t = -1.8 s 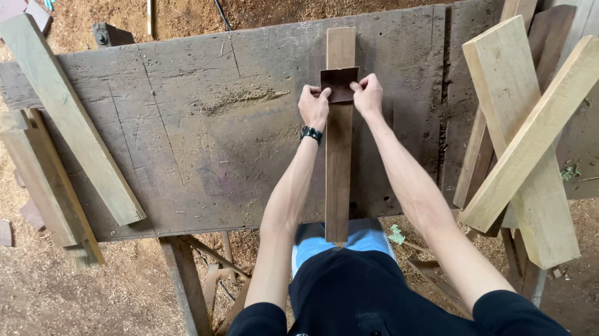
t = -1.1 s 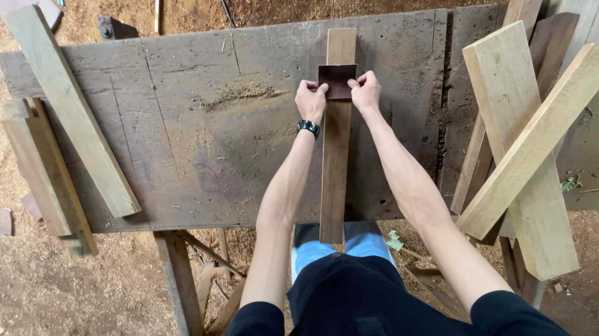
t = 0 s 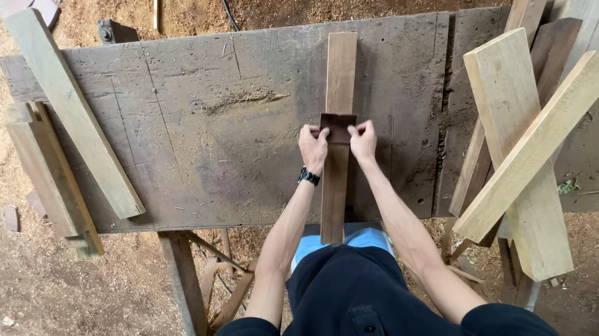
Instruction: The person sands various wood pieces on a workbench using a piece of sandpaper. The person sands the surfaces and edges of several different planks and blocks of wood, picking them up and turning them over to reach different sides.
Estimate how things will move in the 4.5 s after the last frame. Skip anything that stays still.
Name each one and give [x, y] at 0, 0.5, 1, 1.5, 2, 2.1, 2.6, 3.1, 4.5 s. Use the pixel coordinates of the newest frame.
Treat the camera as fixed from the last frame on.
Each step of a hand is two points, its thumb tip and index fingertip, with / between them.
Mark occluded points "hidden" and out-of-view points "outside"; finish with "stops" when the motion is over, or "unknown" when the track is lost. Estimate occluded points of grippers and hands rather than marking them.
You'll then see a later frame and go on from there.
dark brown sandpaper sheet: [338, 128] [342, 48] [345, 94] [341, 115] [339, 61] [341, 63] [343, 49] [342, 89] [341, 71]
narrow brown wooden plank: [337, 140] [337, 140] [337, 140] [337, 140] [337, 140] [337, 140] [345, 124] [345, 138] [346, 125]
left hand: [326, 125]/[319, 128] [328, 56]/[319, 58] [333, 95]/[324, 98] [329, 110]/[321, 113] [330, 70]/[320, 72] [330, 72]/[322, 72] [336, 191]/[328, 185] [350, 200]/[332, 185] [353, 163]/[342, 145]
right hand: [351, 125]/[360, 128] [356, 56]/[365, 59] [360, 91]/[369, 93] [353, 111]/[363, 114] [343, 84]/[345, 62] [338, 95]/[338, 68] [352, 66]/[341, 56] [351, 98]/[337, 92] [358, 92]/[333, 80]

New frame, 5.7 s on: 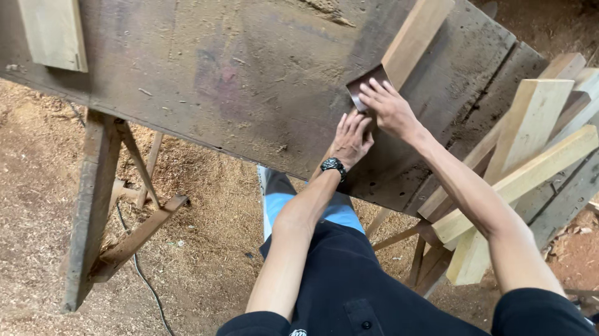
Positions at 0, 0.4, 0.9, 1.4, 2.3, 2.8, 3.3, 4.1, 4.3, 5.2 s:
dark brown sandpaper sheet: [368, 87] [377, 63] [370, 64] [392, 49] [384, 55] [368, 83] [355, 106] [354, 88] [348, 118] [367, 100]
left hand: [369, 132]/[370, 116] [371, 142]/[378, 135] [358, 157]/[362, 148] [360, 159]/[365, 150] stops
right hand: [386, 99]/[364, 90] [385, 80]/[365, 81] [375, 84]/[362, 84] [393, 70]/[375, 73] [396, 74]/[375, 72] [389, 99]/[367, 93] [376, 115]/[354, 108] [365, 100]/[352, 105] [363, 127]/[352, 128] [379, 112]/[368, 110]

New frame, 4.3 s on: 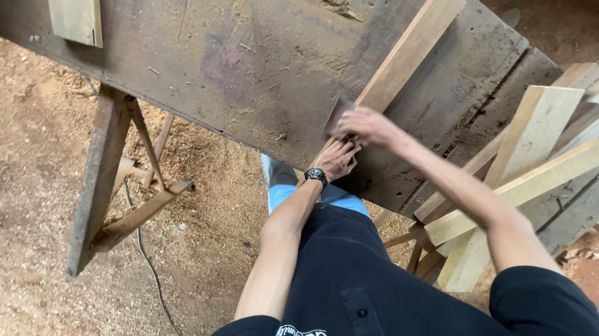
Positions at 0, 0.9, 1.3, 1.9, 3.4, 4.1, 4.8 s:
dark brown sandpaper sheet: [341, 117] [362, 100] [405, 46] [366, 73] [426, 21] [372, 72] [349, 117]
right hand: [356, 127]/[344, 127] [374, 113]/[362, 110] [399, 67]/[387, 64] [373, 88]/[361, 90] [420, 51]/[410, 46] [390, 87]/[375, 89] [361, 120]/[354, 122]

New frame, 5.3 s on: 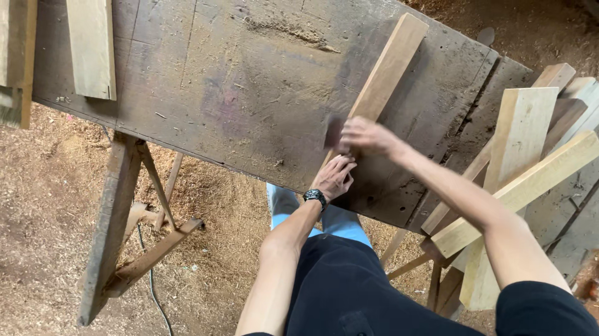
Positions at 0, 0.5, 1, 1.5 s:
dark brown sandpaper sheet: [337, 135] [341, 137] [335, 136] [349, 118]
right hand: [355, 134]/[344, 138] [360, 144]/[341, 140] [347, 146]/[337, 134] [358, 124]/[350, 117]

